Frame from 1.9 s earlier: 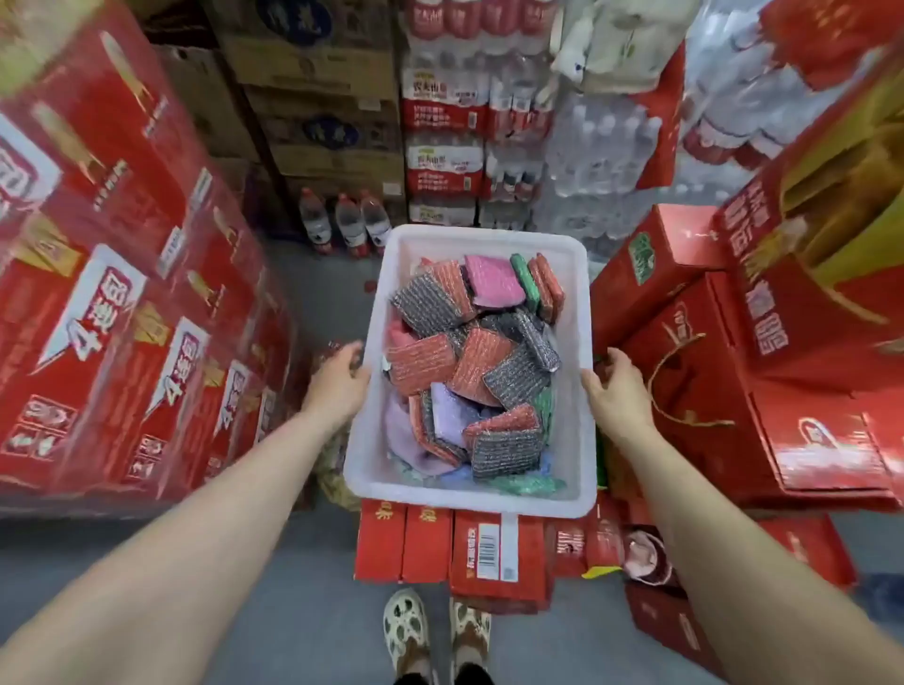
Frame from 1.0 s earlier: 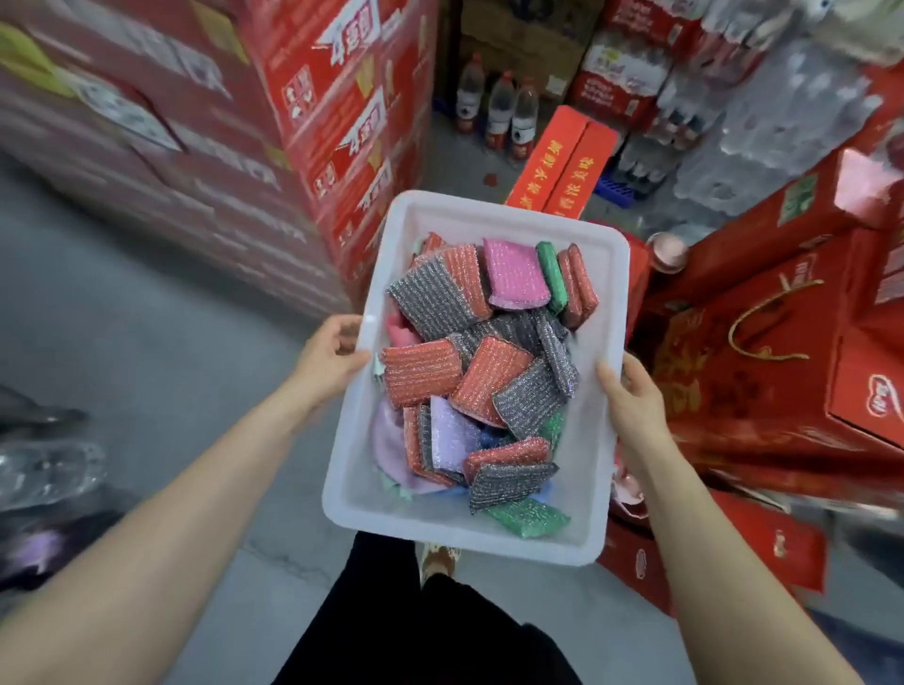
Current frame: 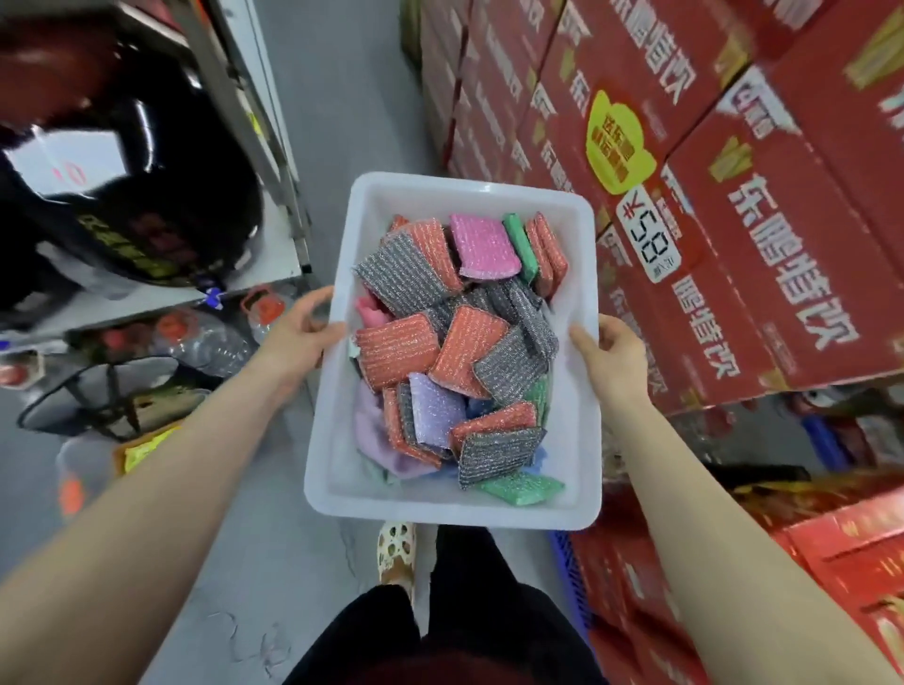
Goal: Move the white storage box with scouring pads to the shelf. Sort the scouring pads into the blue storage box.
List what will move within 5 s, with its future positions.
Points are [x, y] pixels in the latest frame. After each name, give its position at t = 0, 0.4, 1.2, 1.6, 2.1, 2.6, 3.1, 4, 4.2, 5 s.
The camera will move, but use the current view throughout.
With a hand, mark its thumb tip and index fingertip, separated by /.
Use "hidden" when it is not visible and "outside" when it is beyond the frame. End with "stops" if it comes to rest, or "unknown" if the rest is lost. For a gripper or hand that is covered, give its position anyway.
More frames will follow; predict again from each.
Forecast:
white storage box: [459, 349] [430, 200] outside outside outside outside outside outside outside outside
left hand: [345, 330]/[344, 293] [321, 200]/[311, 168] outside outside outside outside outside outside outside outside
right hand: [577, 328]/[580, 323] [521, 150]/[531, 145] outside outside outside outside outside outside outside outside

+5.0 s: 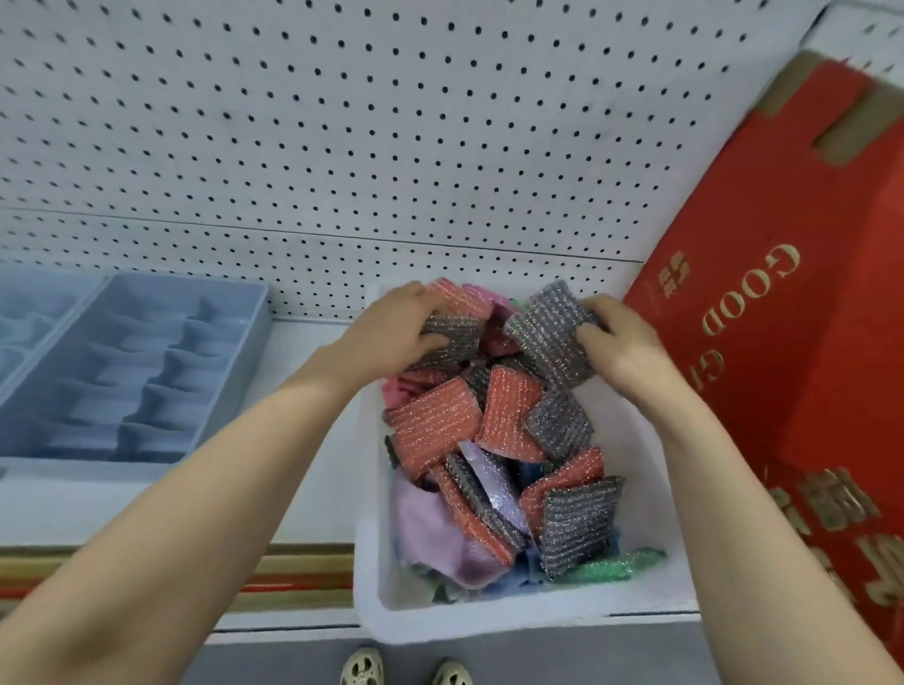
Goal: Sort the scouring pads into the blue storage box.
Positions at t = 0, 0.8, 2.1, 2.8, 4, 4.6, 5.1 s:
red scouring pad: [459, 299] hidden [426, 347] [195, 338] outside [41, 258] outside
gray scouring pad: [554, 333] [543, 303] [364, 330] [110, 324] outside outside outside
red scouring pad: [511, 411] [496, 288] [305, 346] [3, 341] outside outside outside
gray scouring pad: [449, 340] [502, 364] [367, 418] [111, 419] outside outside outside
left hand: [449, 337]/[444, 304] [477, 284]/[468, 293] [349, 357]/[321, 349] [77, 347]/[80, 342] outside outside outside
right hand: [582, 323]/[570, 305] [543, 310]/[550, 304] [412, 374]/[463, 334] [253, 324]/[265, 321] [63, 287]/[68, 274] [140, 274]/[130, 259] [59, 244]/[80, 255]

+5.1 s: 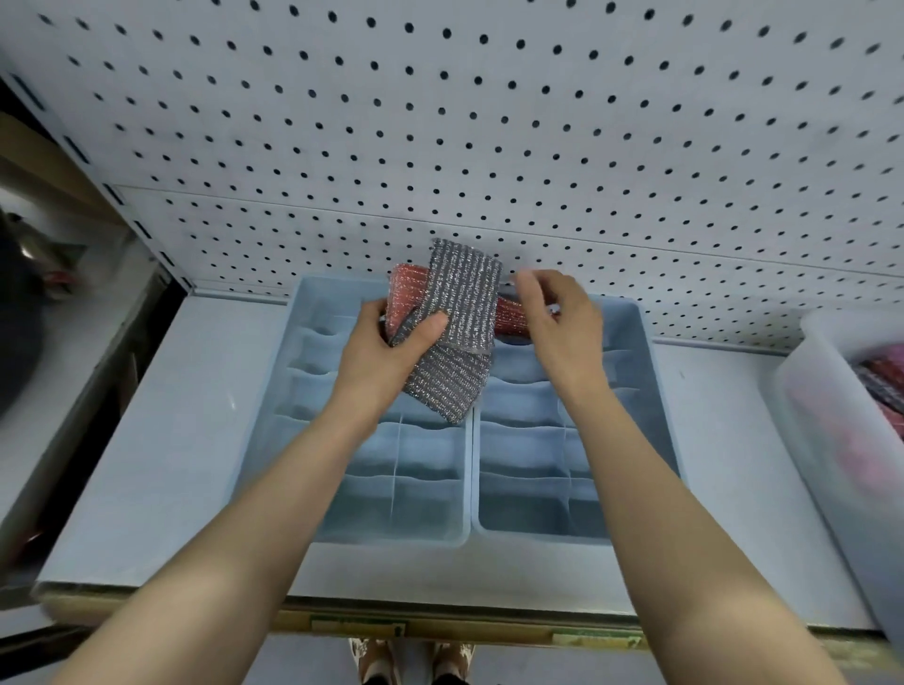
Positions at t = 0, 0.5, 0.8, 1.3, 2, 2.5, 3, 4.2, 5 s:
darker blue divided tray: [569, 417] [569, 417] [569, 417] [569, 417] [569, 417] [569, 417] [569, 417] [569, 417] [623, 439]
light blue divided tray: [363, 412] [363, 412] [363, 412] [363, 412] [363, 412] [363, 412] [363, 412] [363, 412] [416, 437]
gray scouring pad: [462, 294] [544, 298] [502, 314] [508, 310] [516, 304] stops
red scouring pad: [410, 297] [432, 297] [421, 298] [486, 294] [502, 318] [514, 315] stops
gray scouring pad: [446, 377] [448, 365] [438, 365] [471, 379] [447, 373] [487, 358] [505, 344] [579, 357] [579, 357]
gray scouring pad: hidden hidden hidden hidden [424, 307] [430, 312] [429, 332] [497, 356] [586, 388]
left hand: [446, 315]/[410, 300] [439, 327]/[411, 306] [428, 327]/[399, 306] [482, 342]/[446, 301] [418, 346]/[404, 318] [420, 336]/[418, 317] [414, 348]/[412, 333] [474, 393]/[467, 350] [537, 422]/[529, 388]
right hand: [517, 278]/[516, 285] [574, 309]/[570, 283] [532, 323]/[519, 299] [516, 298]/[526, 283] [534, 340]/[525, 326] [509, 363]/[510, 344] [532, 360]/[528, 344] [535, 382]/[520, 364] [734, 484]/[719, 433]

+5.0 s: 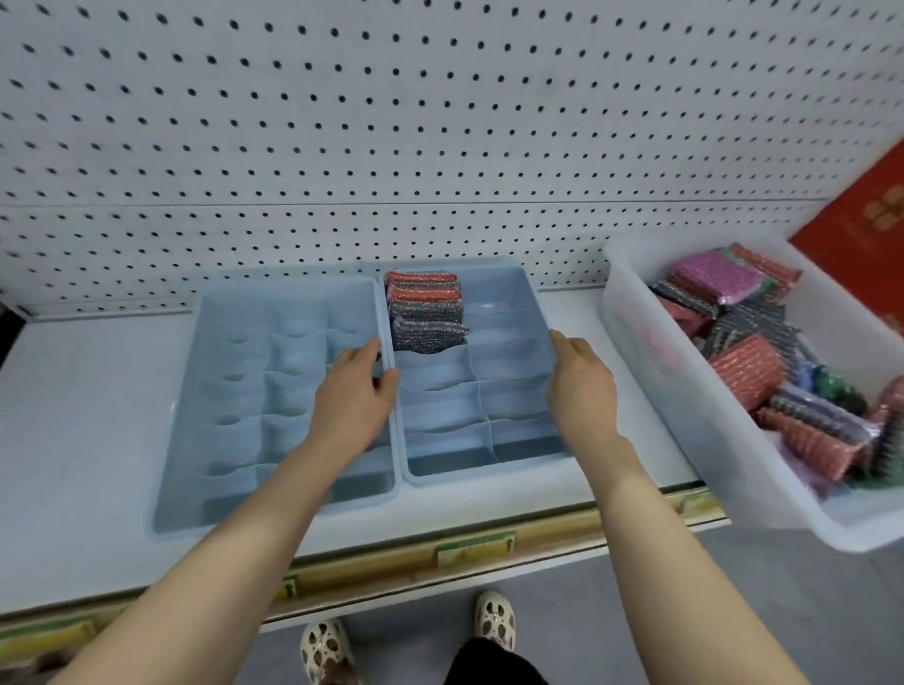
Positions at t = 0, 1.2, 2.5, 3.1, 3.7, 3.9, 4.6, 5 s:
darker blue divided tray: [477, 370] [544, 370] stops
light blue divided tray: [280, 403] [350, 403] stops
red scouring pad: hidden hidden [782, 245] [538, 302] [478, 341] [481, 331] stops
red scouring pad: [746, 371] [746, 371] [718, 243] [444, 303] [427, 335] [457, 337] [489, 341] [497, 341]
pink scouring pad: [718, 275] [718, 275] [640, 223] [391, 282] [376, 324] [405, 329] [420, 341] [422, 336]
left hand: [391, 366]/[384, 341] [574, 322]/[569, 279] [696, 234]/[658, 209] [412, 300]/[392, 274] [399, 332]/[376, 312] [438, 332]/[409, 309] [391, 345]/[392, 311] [396, 340]/[395, 306]
right hand: [568, 385]/[553, 348] [768, 354]/[710, 339] [810, 237]/[801, 217] [562, 309]/[553, 287] [497, 348]/[485, 341] [479, 297]/[475, 298] [503, 338]/[474, 293] [510, 324]/[492, 283]

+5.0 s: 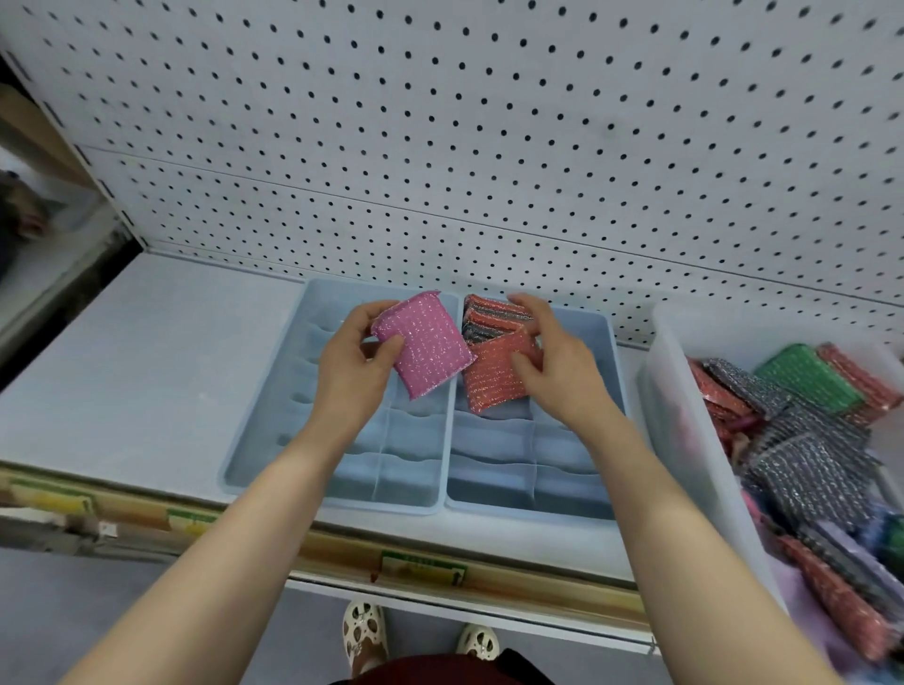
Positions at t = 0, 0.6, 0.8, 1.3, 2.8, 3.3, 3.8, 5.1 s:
pink scouring pad: [422, 343] [437, 357] [461, 366] [491, 385] [480, 381] stops
gray scouring pad: hidden hidden hidden hidden outside outside outside [511, 401]
red scouring pad: hidden hidden hidden hidden outside outside outside [392, 340]
gray scouring pad: hidden hidden hidden hidden [848, 491] [852, 472] [860, 431] [335, 332]
gray scouring pad: hidden hidden hidden hidden hidden hidden [804, 388] [317, 325]
left hand: [397, 339]/[400, 307] [412, 351]/[417, 319] [437, 359]/[440, 329] [456, 397]/[452, 362] [835, 501]/[871, 436] [856, 475]/[813, 398] [870, 427]/[794, 348] [365, 331]/[343, 324]
right hand: [517, 356]/[509, 312] [513, 384]/[515, 369] [483, 361]/[485, 344] [503, 390]/[498, 369] outside outside outside [512, 392]/[518, 375]

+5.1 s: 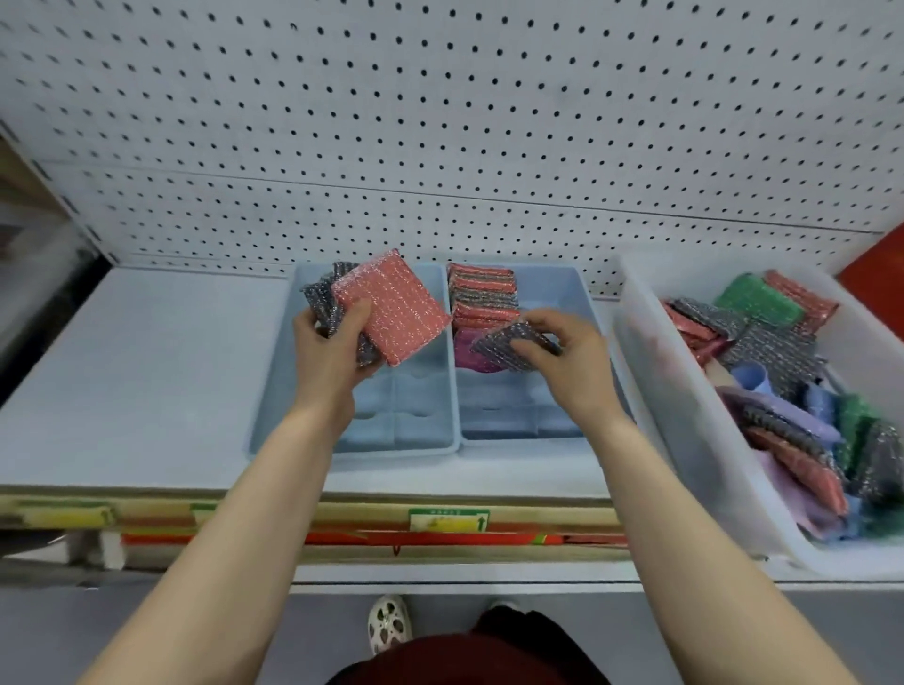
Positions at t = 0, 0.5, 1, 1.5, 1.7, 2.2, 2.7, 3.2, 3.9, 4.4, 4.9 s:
gray scouring pad: [511, 345] [478, 352] [490, 344] stops
red scouring pad: [393, 306] [383, 314] [428, 319] [495, 311] [505, 345] [492, 369] [514, 373] stops
gray scouring pad: [339, 304] [328, 312] [375, 311] [421, 318] [385, 315] [409, 326] [467, 338] [535, 349] [514, 389] stops
gray scouring pad: [319, 301] [310, 313] [351, 311] [363, 313] [331, 321] [348, 326] [394, 314] [408, 339] [429, 351] [495, 352] [477, 389]
gray scouring pad: hidden hidden hidden hidden hidden hidden hidden [365, 322] [388, 327] [411, 345] [401, 350]
left hand: [367, 299]/[342, 299] [355, 314]/[329, 312] [397, 318]/[361, 311] [387, 324]/[373, 315] [352, 323]/[342, 320] [369, 331]/[358, 327] [407, 318]/[402, 308] [394, 338]/[375, 328] [402, 345]/[396, 335] [394, 348]/[395, 333] [384, 352]/[384, 338]
right hand: [509, 339]/[513, 324] [484, 359]/[469, 340] [479, 310]/[470, 307] [505, 317]/[508, 298] [515, 352]/[510, 335] [490, 362]/[489, 342] [456, 343]/[473, 335] [524, 344]/[523, 321] [476, 334]/[467, 335] [519, 357]/[519, 329] [519, 407]/[498, 397]

